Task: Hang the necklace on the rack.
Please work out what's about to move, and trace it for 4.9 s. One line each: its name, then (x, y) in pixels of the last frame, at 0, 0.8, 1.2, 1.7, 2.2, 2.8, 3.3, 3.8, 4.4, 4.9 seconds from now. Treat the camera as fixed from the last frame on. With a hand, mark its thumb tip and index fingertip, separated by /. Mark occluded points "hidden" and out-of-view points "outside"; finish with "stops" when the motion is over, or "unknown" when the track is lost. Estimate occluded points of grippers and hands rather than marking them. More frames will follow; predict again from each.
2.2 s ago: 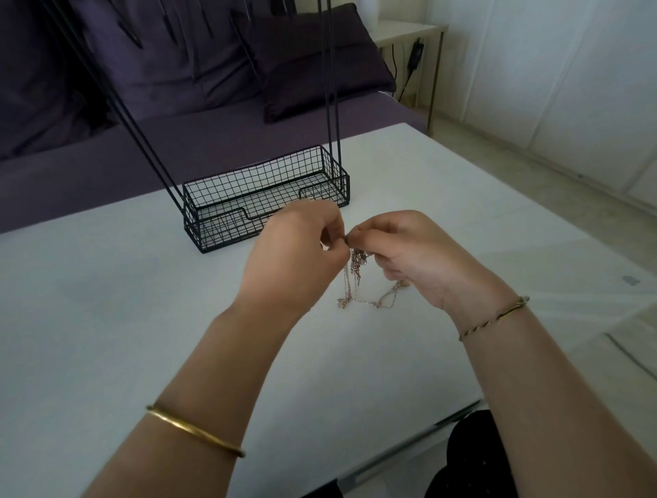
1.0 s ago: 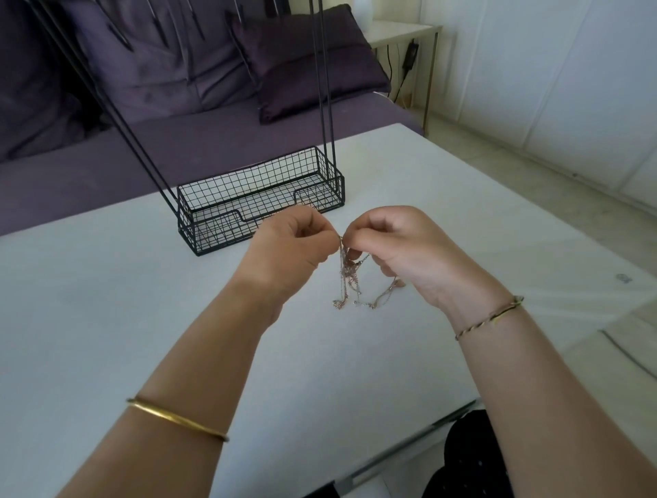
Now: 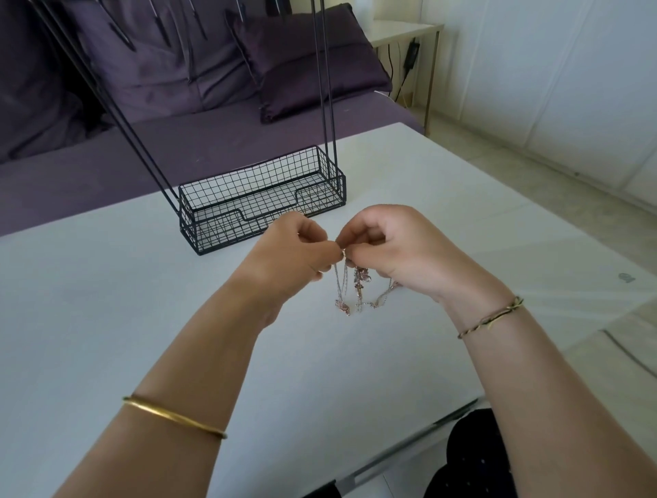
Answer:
tangled rose-gold necklaces: (359, 279) (363, 272) (369, 263) (373, 258) (355, 246) (352, 256) (347, 262) (339, 271) (333, 275) (347, 283)
left hand: (340, 251)/(328, 240) (333, 246)/(330, 236) (326, 258)/(335, 247) (280, 225)/(289, 238) (272, 212)/(320, 218) (279, 203)/(322, 230) (264, 220)/(288, 249) (268, 216)/(318, 283) (262, 212)/(300, 262) (293, 218)/(328, 275)
right hand: (351, 254)/(337, 248) (354, 241)/(351, 244) (360, 231)/(358, 234) (372, 232)/(372, 236) (366, 231)/(378, 225) (370, 235)/(361, 235) (374, 229)/(376, 233) (355, 228)/(356, 214) (341, 263)/(343, 260) (336, 200)/(339, 210)

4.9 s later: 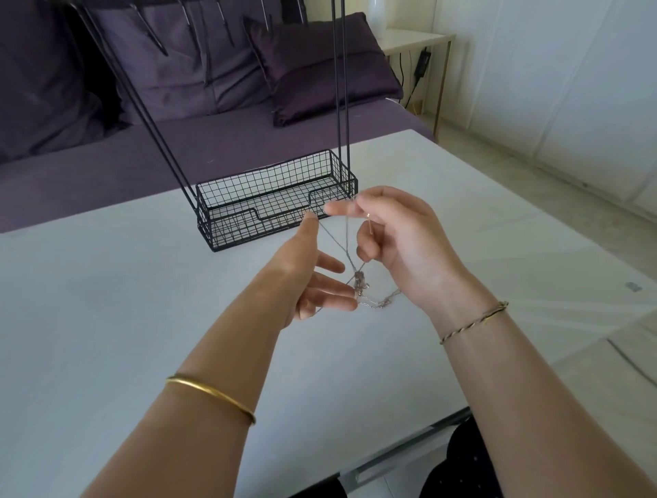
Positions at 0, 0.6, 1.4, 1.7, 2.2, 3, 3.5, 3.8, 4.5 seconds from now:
tangled rose-gold necklaces: (359, 281) (364, 295) (380, 284) (378, 282) (364, 270) (352, 271) stops
left hand: (308, 217)/(340, 274) (297, 242)/(332, 275) (363, 291)/(365, 271) (377, 273)/(374, 266) (361, 260)/(361, 252) (345, 256)/(370, 260) (343, 257)/(354, 260) (362, 251)/(361, 254) (350, 239)/(362, 247)
right hand: (352, 201)/(356, 211) (379, 182)/(382, 206) (354, 191)/(327, 179) (375, 162)/(336, 162) (403, 208)/(397, 191) (402, 233)/(400, 230) (354, 256)/(344, 249) (358, 248)/(352, 247) (369, 241)/(364, 240)

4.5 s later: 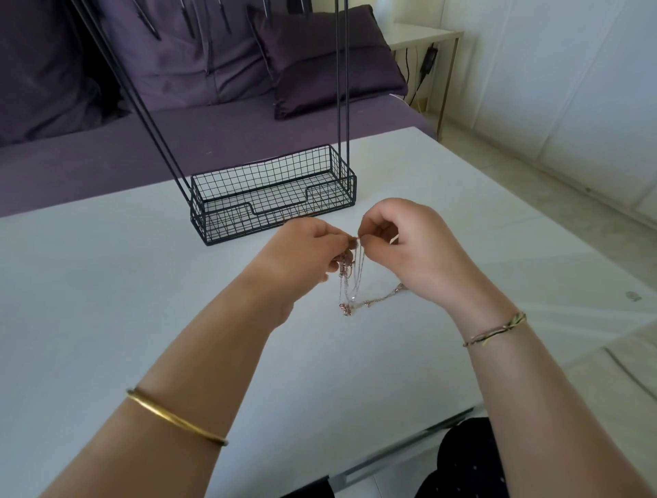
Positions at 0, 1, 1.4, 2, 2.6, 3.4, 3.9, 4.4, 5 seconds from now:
tangled rose-gold necklaces: (347, 269) (341, 272) (341, 266) (346, 271) (351, 255) (360, 256) (361, 264) stops
left hand: (345, 238)/(357, 247) (342, 240)/(347, 248) (338, 233)/(344, 244) (356, 240)/(359, 237) (352, 222)/(357, 209) (355, 224)/(368, 215) (359, 231)/(369, 231) (360, 224)/(371, 225) (356, 228)/(363, 228)
right hand: (364, 240)/(359, 240) (357, 247)/(350, 246) (357, 247)/(352, 247) (363, 232)/(363, 238) (367, 224)/(363, 235) (364, 225)/(373, 229) (367, 232)/(370, 236) stops

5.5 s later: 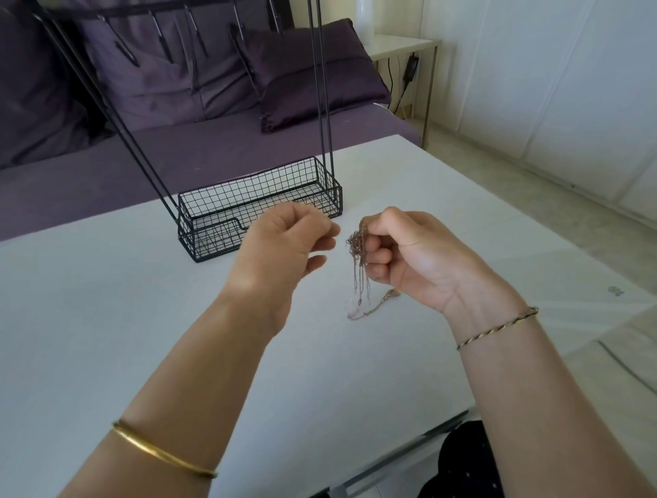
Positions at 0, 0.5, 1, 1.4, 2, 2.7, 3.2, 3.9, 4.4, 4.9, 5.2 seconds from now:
tangled rose-gold necklaces: (357, 253) (356, 271) (354, 264) (348, 259) (343, 258) (337, 269) (337, 272) (338, 286) (337, 282) (328, 270) (326, 266)
left hand: (328, 219)/(332, 222) (350, 232)/(359, 232) (344, 233)/(350, 234) (338, 227)/(345, 225) (332, 230)/(333, 232) (330, 240)/(331, 242) (340, 242)/(326, 233) (330, 245)/(333, 243) (330, 243)/(338, 239) (321, 232)/(330, 236) (322, 231)/(326, 237)
right hand: (364, 230)/(373, 234) (359, 231)/(363, 236) (359, 230)/(352, 232) (349, 229)/(341, 224) (359, 228)/(351, 225) (337, 243)/(335, 244) (347, 252)/(330, 240) (342, 248)/(338, 247) (345, 245)/(338, 242) (345, 245)/(337, 238) (348, 238)/(340, 229)

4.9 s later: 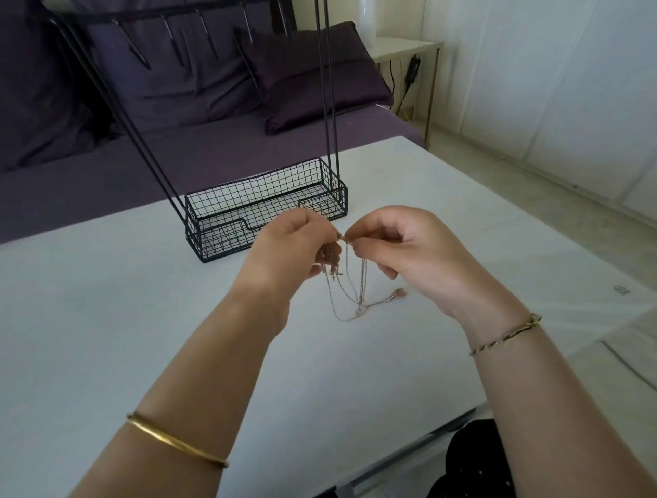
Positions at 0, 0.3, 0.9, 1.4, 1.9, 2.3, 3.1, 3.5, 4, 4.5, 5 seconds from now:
tangled rose-gold necklaces: (337, 269) (334, 265) (337, 274) (341, 280) (340, 281) (320, 265) (311, 269) (318, 267) (318, 267) (330, 276) (328, 278)
left hand: (330, 231)/(339, 235) (330, 230)/(334, 237) (340, 237)/(343, 245) (343, 236)/(344, 251) (334, 239)/(336, 240) (305, 229)/(302, 234) (324, 229)/(322, 238) (329, 224)/(328, 234) (328, 222)/(329, 230) (327, 231)/(333, 236) (334, 237)/(338, 246)
right hand: (353, 244)/(346, 237) (356, 237)/(349, 228) (347, 237)/(346, 239) (356, 238)/(353, 240) (351, 241)/(353, 246) (359, 252)/(357, 252) (333, 233)/(329, 231) (326, 235)/(328, 237) (333, 238)/(329, 238) (343, 242)/(339, 244) (352, 242)/(346, 248)

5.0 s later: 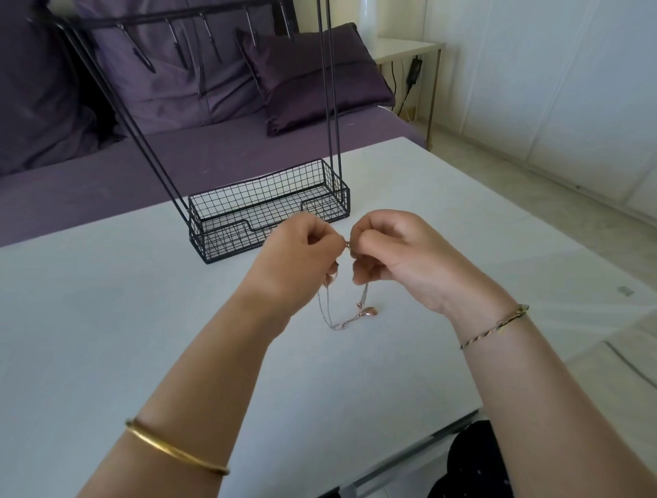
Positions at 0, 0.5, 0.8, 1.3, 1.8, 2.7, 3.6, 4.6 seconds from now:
tangled rose-gold necklaces: (331, 279) (330, 281) (321, 277) (322, 275) (326, 281) (325, 280) (328, 280) (333, 293)
left hand: (337, 238)/(340, 247) (333, 247)/(342, 240) (325, 241)/(334, 229) (328, 234)/(331, 222) (337, 240)/(339, 233) (324, 237)/(331, 240) (332, 242)/(340, 236) (338, 242)/(344, 229)
right hand: (354, 243)/(349, 249) (362, 237)/(361, 242) (357, 240)/(355, 241) (335, 242)/(337, 247) (350, 242)/(347, 243) (348, 232)/(342, 240) (345, 247)/(341, 245) (349, 253)/(345, 254)

